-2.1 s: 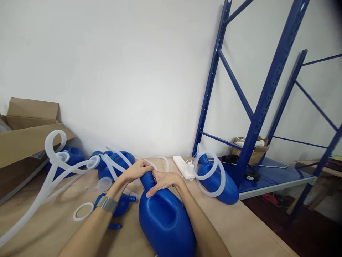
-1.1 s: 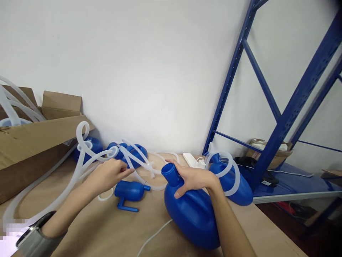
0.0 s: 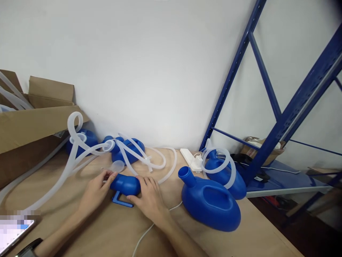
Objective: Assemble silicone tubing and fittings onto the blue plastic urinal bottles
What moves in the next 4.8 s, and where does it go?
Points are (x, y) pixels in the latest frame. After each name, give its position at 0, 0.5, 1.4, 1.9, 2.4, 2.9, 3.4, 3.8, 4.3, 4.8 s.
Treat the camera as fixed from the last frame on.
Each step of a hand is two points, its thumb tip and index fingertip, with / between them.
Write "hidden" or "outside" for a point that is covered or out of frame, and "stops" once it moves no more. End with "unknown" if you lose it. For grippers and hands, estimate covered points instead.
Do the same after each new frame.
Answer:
large blue urinal bottle: (210, 203) (210, 203) (210, 203) (216, 204) (201, 205) (200, 210) (202, 211) (215, 212) (226, 211) (226, 211)
small blue funnel cup with handle: (126, 186) (131, 190) (132, 197) (130, 196) (130, 196) (130, 196) (130, 196) (130, 196) (122, 194) (119, 180)
translucent silicone tube with end cap: (170, 174) (170, 174) (170, 174) (170, 174) (170, 174) (170, 174) (170, 174) (170, 174) (170, 174) (177, 185)
white sealing ring: (101, 189) (101, 189) (116, 200) (117, 193) (117, 193) (117, 193) (117, 193) (117, 193) hidden hidden
white sealing ring: hidden hidden hidden hidden hidden hidden (180, 188) (189, 184) (198, 183) (198, 183)
left hand: (118, 171)/(115, 178) (112, 174)/(123, 175) (114, 178)/(120, 178) (106, 175)/(107, 172) (172, 178)/(170, 181) (182, 176)/(187, 171) (193, 198)/(192, 178) (166, 187)/(167, 174) (129, 198)/(129, 179) (124, 174)/(120, 170)
right hand: (126, 198)/(133, 177) (133, 202)/(142, 182) (134, 197)/(140, 183) (175, 181)/(178, 166) (196, 193)/(199, 182) (194, 197)/(197, 184) (195, 198)/(197, 185) (212, 196)/(210, 186) (160, 196)/(156, 187) (151, 189)/(151, 182)

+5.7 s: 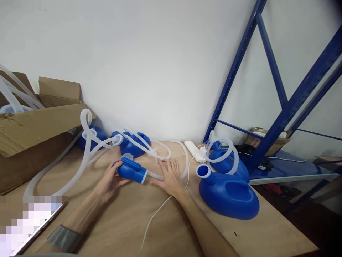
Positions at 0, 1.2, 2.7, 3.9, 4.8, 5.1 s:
small blue funnel cup with handle: (131, 171) (159, 172) (168, 173) (166, 175) (163, 178) (163, 178)
white sealing ring: (144, 176) (153, 163) (164, 160) hidden hidden hidden
translucent round lid with strap: (127, 157) (136, 156) (162, 158) (161, 158) (158, 162) (158, 162)
left hand: (124, 161)/(124, 159) (133, 157)/(135, 147) (148, 168)/(151, 160) (151, 167)/(149, 164) (150, 174)/(153, 169) (152, 173)/(150, 167)
right hand: (150, 181)/(157, 159) (149, 173)/(156, 159) (159, 169)/(164, 156) (163, 164)/(160, 155) (160, 167)/(158, 158) (161, 167)/(158, 158)

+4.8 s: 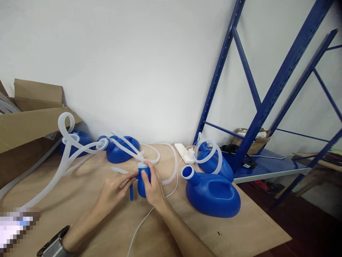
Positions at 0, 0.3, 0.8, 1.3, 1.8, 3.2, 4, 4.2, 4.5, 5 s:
small blue funnel cup with handle: (143, 181) (144, 181) (144, 186) (147, 185) (147, 186) (114, 159) (111, 167) (113, 168) (115, 169) (120, 176)
translucent silicone tube with end cap: (174, 176) (174, 176) (174, 176) (174, 176) (174, 176) (176, 181) (177, 180) (178, 181) (177, 183) (177, 186)
translucent round lid with strap: (143, 165) (143, 165) (148, 166) (151, 166) (150, 167) hidden (94, 165) (96, 165) (99, 165) (102, 176)
left hand: (133, 178)/(137, 173) (135, 177)/(134, 171) (138, 178)/(134, 176) (140, 183)/(139, 181) (139, 185)/(141, 185) (111, 170)/(111, 161) (107, 172)/(102, 156) unknown
right hand: (144, 170)/(143, 161) (144, 171)/(143, 161) (143, 168)/(148, 164) (144, 170)/(154, 158) (139, 174)/(155, 156) (148, 177)/(145, 175) (154, 175)/(151, 174) (154, 176)/(151, 174) (150, 176)/(146, 166) (145, 179)/(145, 179)

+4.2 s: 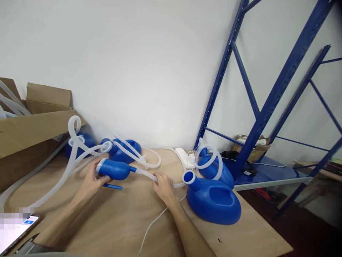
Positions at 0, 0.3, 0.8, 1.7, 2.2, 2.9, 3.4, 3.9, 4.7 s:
small blue funnel cup with handle: (116, 171) (118, 172) (123, 178) (122, 191) (127, 193) (106, 173) (107, 177) (122, 185) (119, 183)
translucent silicone tube with end cap: (178, 186) (179, 188) (178, 191) (178, 190) (177, 188) (167, 166) (170, 169) (170, 179) (171, 175)
translucent round lid with strap: (101, 167) (104, 167) (106, 178) (107, 186) (108, 191) hidden hidden (106, 184) hidden
right hand: (155, 180)/(152, 178) (151, 180)/(148, 170) (146, 183)/(146, 183) (146, 180)/(146, 184) (146, 184)/(147, 187) (173, 168)/(167, 176) (166, 164)/(157, 170) (146, 172)/(139, 179) (145, 173)/(143, 174)

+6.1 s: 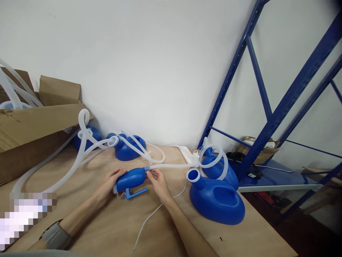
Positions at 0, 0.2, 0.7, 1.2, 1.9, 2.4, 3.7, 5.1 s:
large blue urinal bottle: (216, 200) (216, 200) (216, 197) (206, 200) (202, 202) (194, 206) (196, 209) (195, 209)
translucent silicone tube with end cap: (176, 166) (177, 171) (174, 169) (174, 169) (185, 155) (185, 158) stops
white sealing ring: (193, 175) (193, 175) (193, 174) (183, 176) (178, 174) (171, 176) hidden hidden
left hand: (127, 168)/(126, 173) (128, 167)/(126, 172) (123, 164)/(124, 163) (144, 158)/(148, 153) (174, 161)/(173, 154) (176, 170)/(171, 173) (184, 177)/(182, 179) (184, 173)/(178, 178)
right hand: (146, 171)/(147, 171) (146, 170)/(144, 175) (196, 186)/(201, 173) (191, 188)/(191, 177) (204, 188)/(202, 179) (197, 191)/(196, 181) (187, 182)/(195, 190) (187, 178)/(194, 187)

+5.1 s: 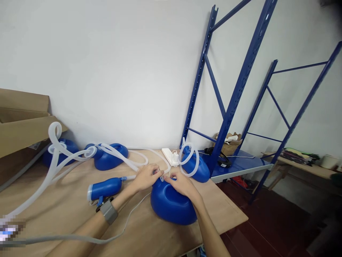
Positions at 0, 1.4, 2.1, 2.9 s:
large blue urinal bottle: (173, 201) (172, 201) (190, 165) (151, 147)
small blue funnel cup with handle: (106, 188) (106, 188) (109, 183) (133, 152)
translucent silicone tube with end cap: (162, 157) (162, 158) (128, 111) (142, 113)
left hand: (160, 171)/(155, 177) (153, 176)/(155, 167) (111, 193)/(113, 172) (137, 149)/(135, 147)
right hand: (163, 175)/(170, 182) (162, 179)/(171, 182) (199, 148)/(203, 145) (152, 137)/(155, 137)

